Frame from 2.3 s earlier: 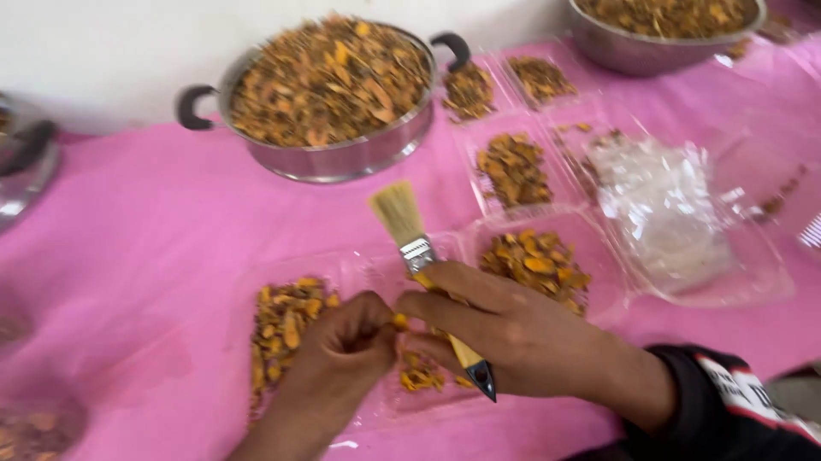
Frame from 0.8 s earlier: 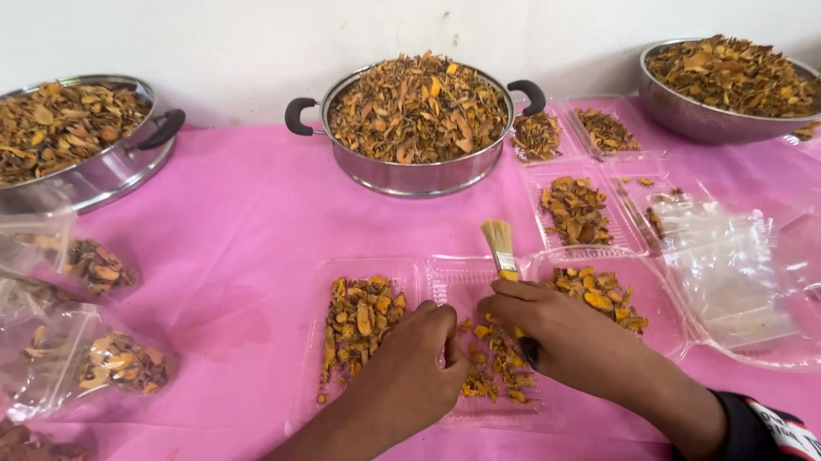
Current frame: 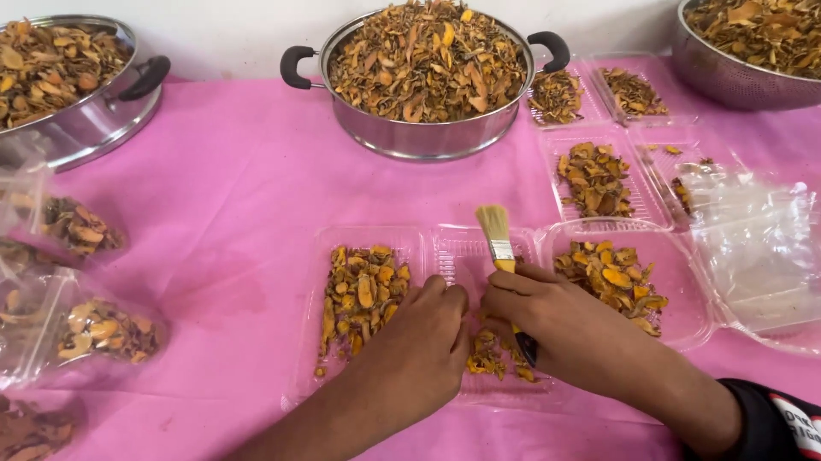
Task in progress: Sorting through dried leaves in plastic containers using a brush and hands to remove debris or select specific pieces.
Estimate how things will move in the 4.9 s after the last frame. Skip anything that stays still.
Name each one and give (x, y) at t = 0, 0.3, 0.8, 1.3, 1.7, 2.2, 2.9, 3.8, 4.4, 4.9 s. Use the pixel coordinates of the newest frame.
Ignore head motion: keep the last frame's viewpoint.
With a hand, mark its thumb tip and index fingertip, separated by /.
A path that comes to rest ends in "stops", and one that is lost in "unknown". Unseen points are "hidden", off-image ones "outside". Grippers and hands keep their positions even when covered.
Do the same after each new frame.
yellow-handled paintbrush: (508, 282) (528, 274) (548, 274) (595, 339) (588, 321) (523, 290) (545, 274) (616, 253) (619, 242) (623, 208)
small yellow dried slice: hidden hidden (487, 306) (459, 295) (464, 290) (487, 320) (498, 294) (469, 292) (470, 289) hidden
left hand: (467, 325)/(463, 339) (475, 312)/(472, 328) (482, 314)/(480, 309) (459, 308)/(450, 320) (456, 310)/(447, 310) (480, 326)/(475, 327) (492, 308)/(496, 317) (470, 296)/(463, 308) (467, 297)/(456, 306) (480, 314)/(480, 309)
right hand: (529, 333)/(493, 328) (501, 317)/(499, 311) (509, 316)/(505, 305) (679, 349)/(575, 296) (651, 301)/(573, 286) (497, 336)/(484, 314) (504, 304)/(499, 288) (653, 274)/(605, 239) (620, 263)/(582, 242) (589, 231)/(580, 231)

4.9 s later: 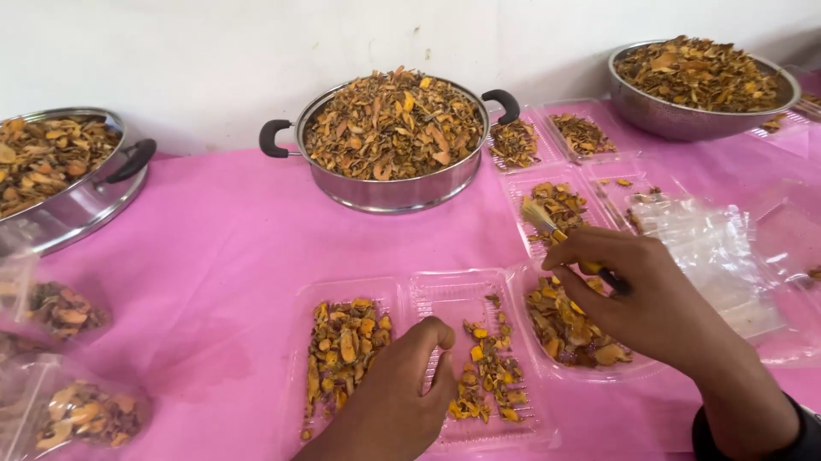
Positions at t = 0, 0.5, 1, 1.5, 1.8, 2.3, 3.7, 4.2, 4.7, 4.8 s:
yellow-handled paintbrush: (573, 250) (482, 320) (485, 307) (574, 332) (570, 362) (494, 322) (582, 362) (505, 323) (570, 254) (525, 283)
small yellow dried slice: hidden hidden (456, 335) (445, 328) (442, 327) (458, 344) hidden (469, 358) hidden hidden
left hand: (460, 361)/(462, 356) (459, 365)/(455, 375) (456, 347)/(461, 355) (441, 329)/(423, 356) (440, 325)/(425, 354) (454, 343)/(446, 360) (445, 343)/(437, 362) (465, 359)/(452, 378) (442, 358)/(452, 358) (442, 359)/(451, 357)
right hand: (548, 273)/(540, 274) (522, 364)/(464, 363) (465, 337)/(471, 344) (631, 334)/(557, 305) (604, 382)/(539, 370) (483, 365)/(476, 339) (597, 364)/(556, 337) (489, 365)/(469, 335) (550, 294)/(542, 289) (516, 316)/(512, 315)

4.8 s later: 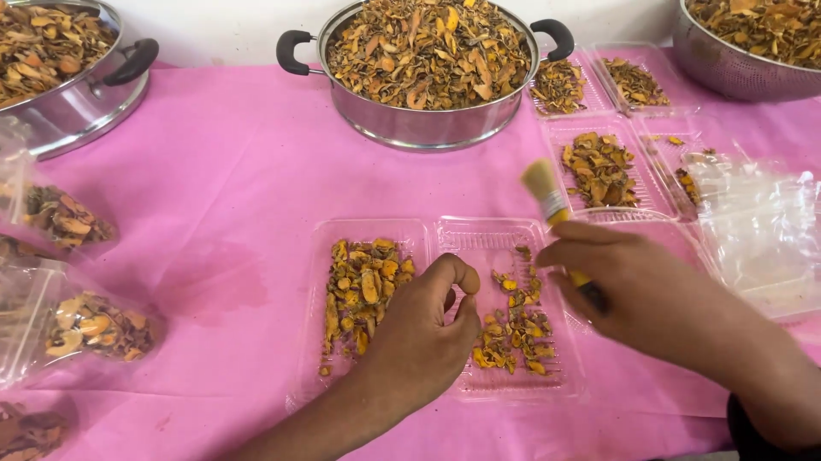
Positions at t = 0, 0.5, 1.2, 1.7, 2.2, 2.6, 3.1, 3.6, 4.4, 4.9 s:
yellow-handled paintbrush: (566, 237) (528, 256) (526, 274) (606, 308) (623, 320) (529, 298) (555, 279) (587, 270) (574, 265) (635, 234)
small yellow dried slice: hidden hidden (490, 292) (469, 279) (471, 283) (490, 298) (505, 291) (495, 298) (487, 284) hidden
left hand: (468, 306)/(477, 306) (479, 305)/(487, 316) (490, 302)/(490, 316) (461, 296)/(457, 300) (467, 295)/(468, 302) (487, 311)/(485, 308) (500, 302)/(506, 314) (495, 305)/(494, 320) (482, 294)/(482, 308) (493, 308)/(494, 312)
right hand: (551, 270)/(545, 269) (504, 292)/(504, 297) (499, 295)/(498, 299) (641, 293)/(592, 280) (630, 362)/(550, 331) (522, 331)/(497, 304) (522, 292)/(516, 285) (547, 283)/(537, 270) (562, 281)/(537, 254) (601, 263)/(584, 256)

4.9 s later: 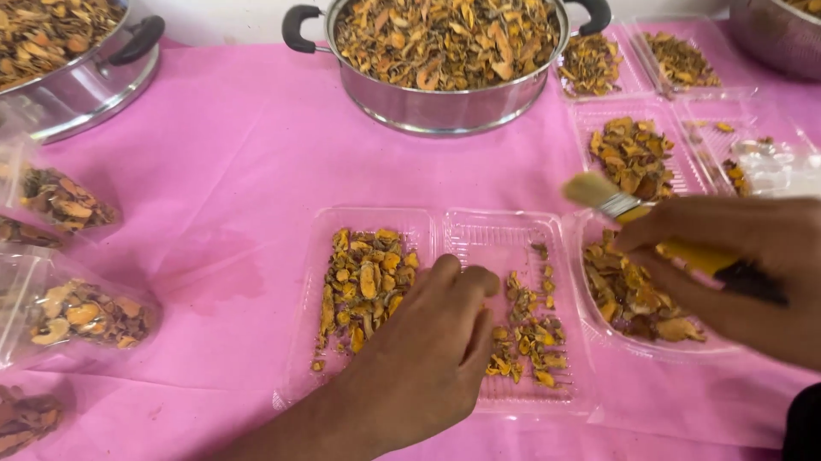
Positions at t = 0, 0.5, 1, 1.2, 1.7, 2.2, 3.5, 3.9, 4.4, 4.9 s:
yellow-handled paintbrush: (670, 238) (556, 259) (570, 265) (574, 261) (566, 278) (657, 299) (577, 287) (576, 303) (612, 291) (671, 304)
small yellow dried slice: hidden hidden hidden (511, 298) (510, 305) (487, 279) (521, 309) (515, 306) (502, 294) (490, 283)
left hand: (499, 314)/(500, 318) (497, 336)/(490, 340) (492, 313)/(496, 318) (514, 312)/(513, 330) (515, 320)/(501, 336) (487, 294)/(467, 316) (510, 319)/(517, 327) (509, 311)/(509, 322) (505, 318)/(488, 328) (482, 307)/(470, 307)
right hand: (626, 270)/(606, 260) (566, 303)/(514, 294) (515, 322)/(507, 320) (515, 311)/(524, 315) (520, 310)/(513, 316) (755, 319)/(637, 295) (537, 324)/(524, 300) (524, 317)/(517, 308) (567, 306)/(552, 282) (702, 330)/(638, 286)

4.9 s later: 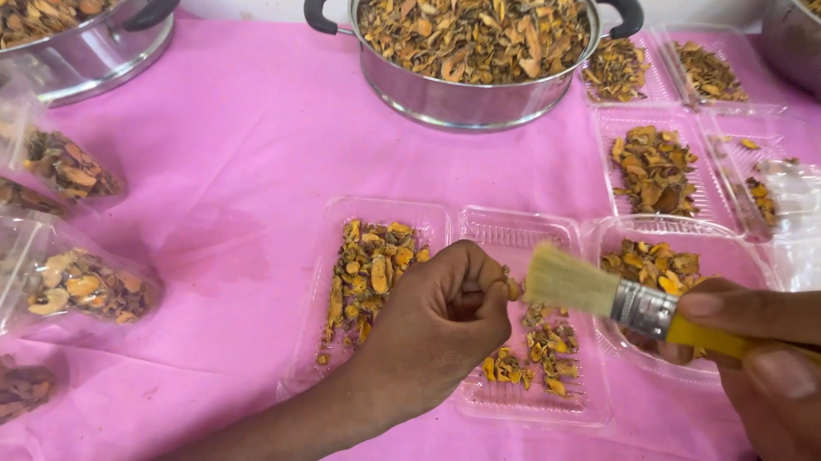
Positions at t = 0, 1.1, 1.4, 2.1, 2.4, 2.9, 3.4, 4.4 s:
yellow-handled paintbrush: (699, 327) (713, 259) (594, 300) (606, 302) (628, 305) (634, 306) (638, 314) (618, 397)
small yellow dried slice: hidden hidden hidden hidden (543, 320) (535, 334) (521, 331) (494, 282)
left hand: (500, 314)/(491, 313) (524, 345)/(525, 358) (516, 336)/(522, 345) (520, 335)/(524, 348) (536, 329)/(532, 345) (526, 339)/(537, 336) (516, 347)/(514, 349) (490, 306)/(482, 311)
right hand: (732, 356)/(665, 305) (668, 275)/(616, 251) (558, 362)/(567, 359) (550, 349)/(545, 345) (564, 333)/(551, 325) (577, 364)/(550, 325) (595, 371)/(567, 316) (732, 400)/(634, 340)

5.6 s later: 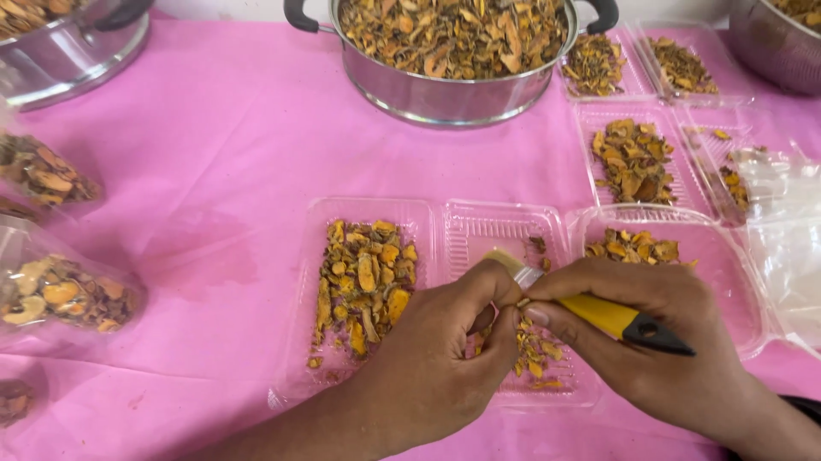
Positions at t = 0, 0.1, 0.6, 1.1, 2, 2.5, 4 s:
yellow-handled paintbrush: (584, 305) (585, 306) (636, 350) (641, 345) (613, 280) (717, 232) (556, 323)
small yellow dried slice: (522, 303) (522, 305) hidden hidden (512, 309) (651, 270) hidden
left hand: (517, 317)/(504, 330) (515, 327)/(506, 336) (484, 295)/(468, 310) (491, 303)/(483, 313) (502, 330)/(495, 340) (511, 348)/(522, 346) (501, 343)/(518, 344)
right hand: (534, 317)/(523, 300) (535, 318)/(525, 305) (689, 361)/(606, 312) (654, 361)/(585, 314) (574, 310)/(548, 281) (651, 274)/(643, 243) (541, 369)/(523, 361)

